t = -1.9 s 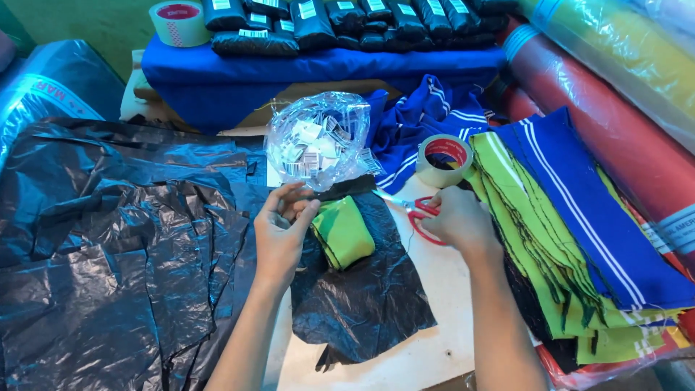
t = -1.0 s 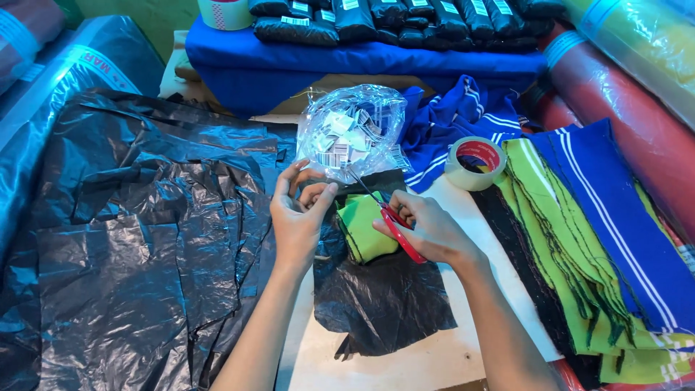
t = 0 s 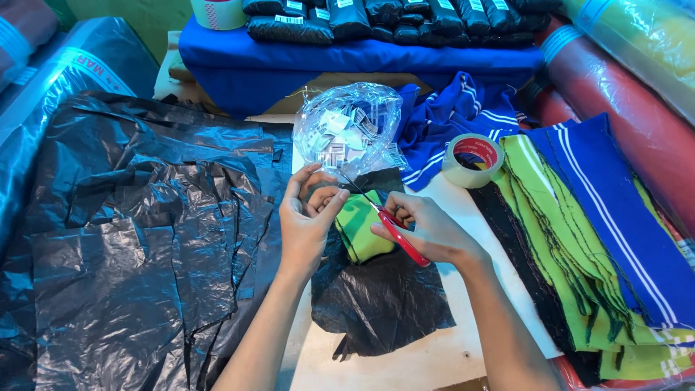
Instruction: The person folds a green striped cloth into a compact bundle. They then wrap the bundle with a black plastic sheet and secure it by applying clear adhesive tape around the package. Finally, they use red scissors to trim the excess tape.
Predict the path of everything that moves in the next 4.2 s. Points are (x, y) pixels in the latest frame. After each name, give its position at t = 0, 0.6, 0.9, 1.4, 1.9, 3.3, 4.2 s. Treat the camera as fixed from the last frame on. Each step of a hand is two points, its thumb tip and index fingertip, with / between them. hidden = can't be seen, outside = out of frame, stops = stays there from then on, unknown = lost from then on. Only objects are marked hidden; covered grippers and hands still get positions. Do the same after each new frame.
piece of clear adhesive tape: (335, 178) (339, 180) (339, 180) (339, 180) (333, 179) (307, 174) (335, 180)
left hand: (345, 194)/(318, 163) (350, 197)/(323, 164) (350, 196)/(323, 165) (349, 196)/(323, 164) (335, 188)/(320, 167) (306, 179)/(298, 167) (335, 189)/(329, 173)
right hand: (374, 229)/(383, 223) (373, 227)/(381, 222) (372, 228)/(382, 224) (373, 225)/(383, 226) (372, 227)/(382, 226) (371, 233)/(376, 238) (371, 224)/(373, 234)

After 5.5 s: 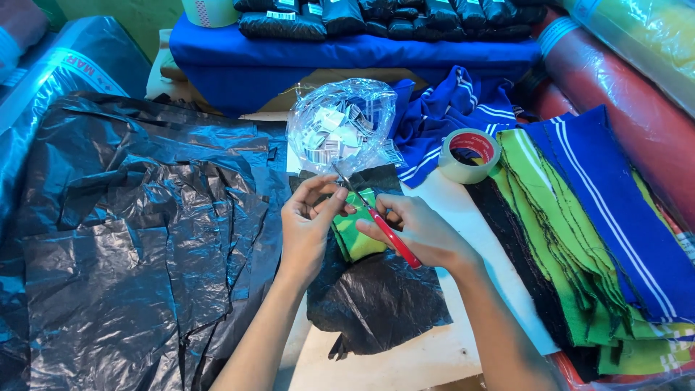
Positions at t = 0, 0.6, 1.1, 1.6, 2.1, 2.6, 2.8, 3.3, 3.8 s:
piece of clear adhesive tape: (340, 184) (347, 191) (342, 199) (344, 194) (347, 195) (348, 196) (347, 196) (347, 197) (331, 189)
left hand: (344, 193)/(337, 177) (347, 208)/(343, 186) (344, 213)/(339, 194) (349, 206)/(340, 188) (350, 206)/(343, 190) (350, 207)/(343, 189) (351, 208)/(344, 190) (350, 207)/(342, 189) (336, 197)/(328, 179)
right hand: (363, 225)/(374, 225) (360, 228)/(389, 234) (359, 236)/(390, 240) (367, 237)/(375, 232) (368, 237)/(377, 232) (367, 234)/(378, 235) (366, 234)/(379, 236) (372, 229)/(383, 237) (370, 237)/(372, 255)

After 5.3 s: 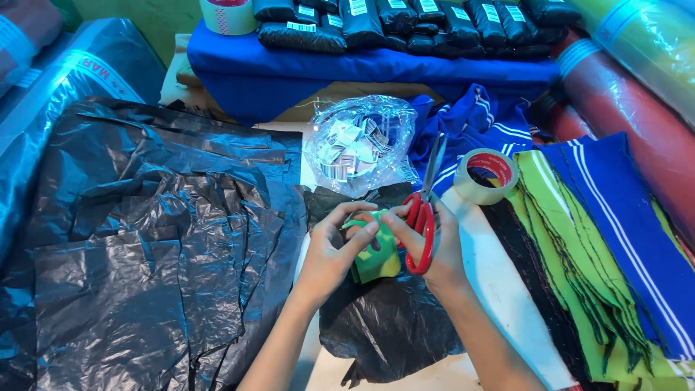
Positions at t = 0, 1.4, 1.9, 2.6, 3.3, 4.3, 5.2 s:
red-handled scissors: (424, 206) (397, 232) (391, 240) (392, 241) (393, 242) (454, 299) outside
piece of clear adhesive tape: (378, 215) (325, 194) (336, 196) (340, 194) (351, 203) (330, 234) (386, 382)
left hand: (375, 226)/(374, 204) (329, 201)/(315, 184) (343, 208)/(323, 186) (348, 207)/(332, 188) (362, 219)/(341, 190) (344, 265)/(324, 226) outside/(373, 373)
right hand: (388, 216)/(401, 212) (377, 248)/(393, 235) (372, 262)/(386, 239) (373, 259)/(385, 240) (373, 272)/(391, 241) (427, 310)/(438, 291) outside

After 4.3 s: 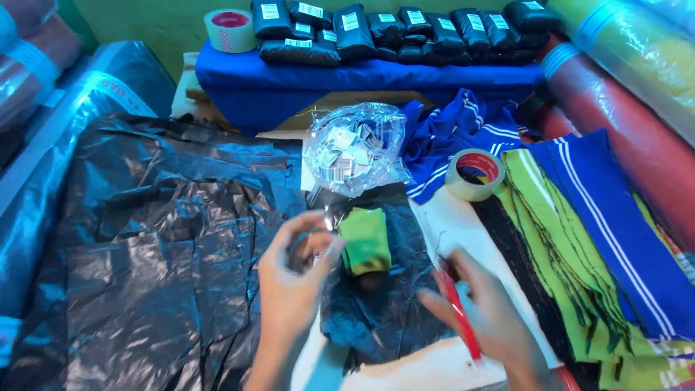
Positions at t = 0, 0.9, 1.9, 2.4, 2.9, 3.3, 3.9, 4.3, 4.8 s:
red-handled scissors: (447, 288) outside outside outside outside outside outside outside (414, 390)
piece of clear adhesive tape: (330, 225) (383, 364) (357, 342) (367, 318) (366, 318) (372, 317) (376, 325) (381, 336) (379, 329)
left hand: (343, 252)/(325, 218) outside/(371, 356) (357, 361)/(344, 320) (375, 359)/(362, 318) (377, 363)/(365, 317) (381, 358)/(368, 314) (384, 368)/(370, 320) (389, 376)/(374, 327) (385, 363)/(372, 314)
right hand: (421, 297)/(433, 281) outside outside outside outside outside outside outside outside

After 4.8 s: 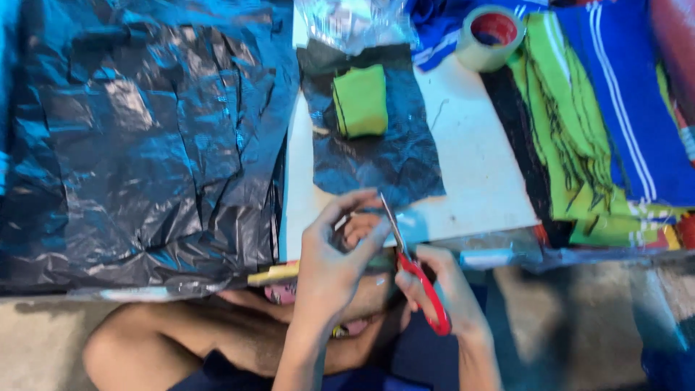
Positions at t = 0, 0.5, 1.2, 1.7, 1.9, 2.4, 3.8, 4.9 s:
red-handled scissors: (407, 263) (402, 234) (395, 237) (395, 241) (399, 240) (400, 253) (401, 233) (390, 210)
piece of clear adhesive tape: (381, 207) (371, 172) (365, 164) (352, 164) (338, 162) (352, 168) (377, 180) (360, 158)
left hand: (386, 234)/(376, 195) (373, 202)/(367, 162) (364, 182)/(367, 171) (353, 181)/(359, 172) (338, 172)/(341, 164) (351, 181)/(356, 170) (378, 192)/(376, 184) (368, 157)/(367, 157)
right hand: (397, 277)/(403, 281) (393, 240)/(387, 246) (381, 248)/(389, 257) (381, 253)/(387, 261) (387, 251)/(392, 258) (396, 269)/(389, 262) (390, 241)/(389, 256) (378, 213)/(380, 237)

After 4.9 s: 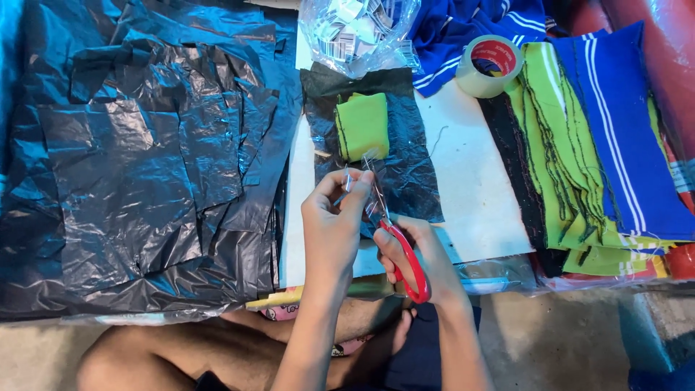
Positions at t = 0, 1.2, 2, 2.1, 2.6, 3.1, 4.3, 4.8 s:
red-handled scissors: (390, 227) (386, 219) (393, 218) (395, 216) (401, 211) (396, 212) (464, 135) (464, 135)
piece of clear adhesive tape: (362, 176) (353, 165) (325, 149) (321, 144) (343, 152) (338, 152) (338, 123) (355, 125)
left hand: (370, 176)/(368, 174) (357, 161)/(360, 159) (324, 141)/(331, 143) (322, 135)/(325, 140) (346, 142)/(351, 134) (352, 146)/(348, 139) (335, 112)/(330, 86) (344, 120)/(337, 86)
right hand: (378, 230)/(380, 254) (378, 220)/(375, 245) (399, 212)/(390, 248) (401, 206)/(390, 248) (422, 195)/(393, 241) (412, 197)/(389, 243) (367, 133)/(367, 126) (379, 131)/(366, 128)

